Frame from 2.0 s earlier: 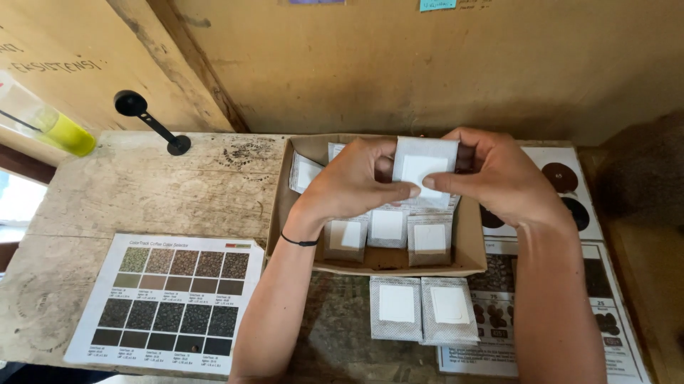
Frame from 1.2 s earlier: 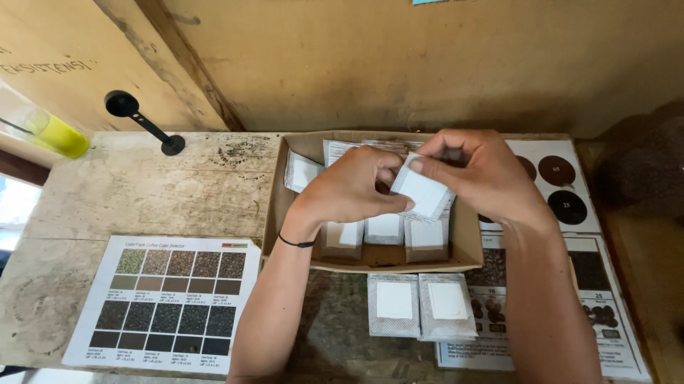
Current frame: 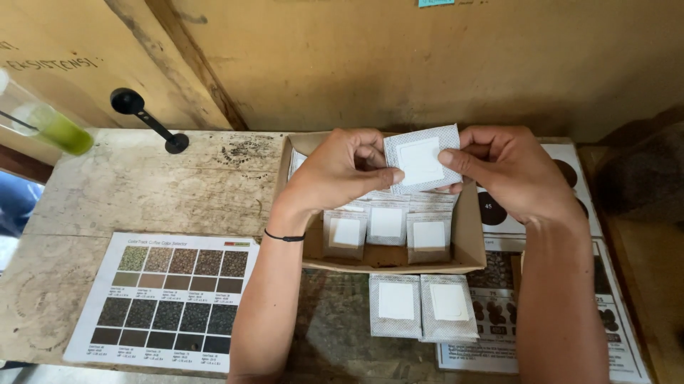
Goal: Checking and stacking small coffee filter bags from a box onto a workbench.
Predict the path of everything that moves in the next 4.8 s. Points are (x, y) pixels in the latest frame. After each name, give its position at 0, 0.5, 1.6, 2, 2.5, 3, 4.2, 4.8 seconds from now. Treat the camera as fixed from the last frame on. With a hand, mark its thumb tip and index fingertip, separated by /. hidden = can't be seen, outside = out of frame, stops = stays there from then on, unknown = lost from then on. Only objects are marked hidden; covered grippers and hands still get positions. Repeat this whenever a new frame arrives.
white coffee filter bag: (422, 159) (423, 170) (404, 295) (397, 301) stops
left hand: (404, 177)/(380, 176) (399, 183)/(406, 162) (393, 314)/(372, 291) (385, 309)/(370, 297) (401, 330)/(399, 312) (412, 339)/(410, 314) (417, 343)/(419, 320) (414, 325)/(410, 310)
right hand: (439, 156)/(438, 165) (431, 169)/(438, 106) (420, 315)/(434, 311) (418, 314)/(415, 312) (440, 326)/(436, 311) (441, 333)/(435, 313) (435, 335)/(431, 317) (428, 318)/(430, 317)

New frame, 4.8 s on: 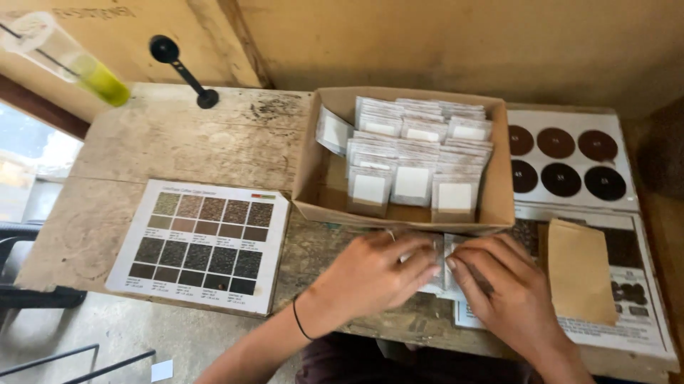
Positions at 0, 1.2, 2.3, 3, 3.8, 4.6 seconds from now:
white coffee filter bag: (333, 131) hidden (440, 121) (445, 119) (444, 113) (457, 99)
left hand: (438, 267)/(434, 254) (327, 134)/(336, 134) (448, 96)/(446, 101) (447, 92)/(432, 107) (444, 72)/(421, 104) (444, 113)/(444, 115)
right hand: (452, 261)/(454, 262) (372, 136)/(373, 134) (450, 112)/(453, 87) (464, 107)/(465, 89) (463, 97)/(464, 80) (465, 98)/(466, 65)

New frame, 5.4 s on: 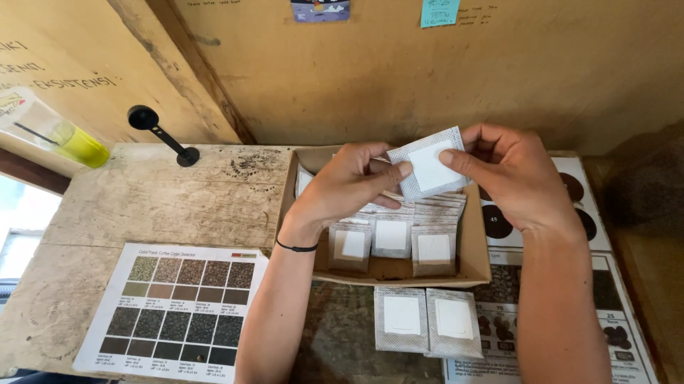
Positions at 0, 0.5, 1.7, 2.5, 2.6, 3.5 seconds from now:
white coffee filter bag: (431, 164) (425, 166) (425, 171) (430, 168) (432, 166) (411, 200)
left hand: (409, 169)/(407, 180) (414, 175)/(409, 177) (417, 178)/(409, 180) (414, 159)/(390, 177) (423, 184)/(411, 176) (402, 199)/(398, 184)
right hand: (441, 155)/(446, 153) (432, 160)/(441, 161) (437, 169)/(450, 179) (438, 166)/(450, 165) (440, 164)/(451, 163) (418, 206)/(419, 186)

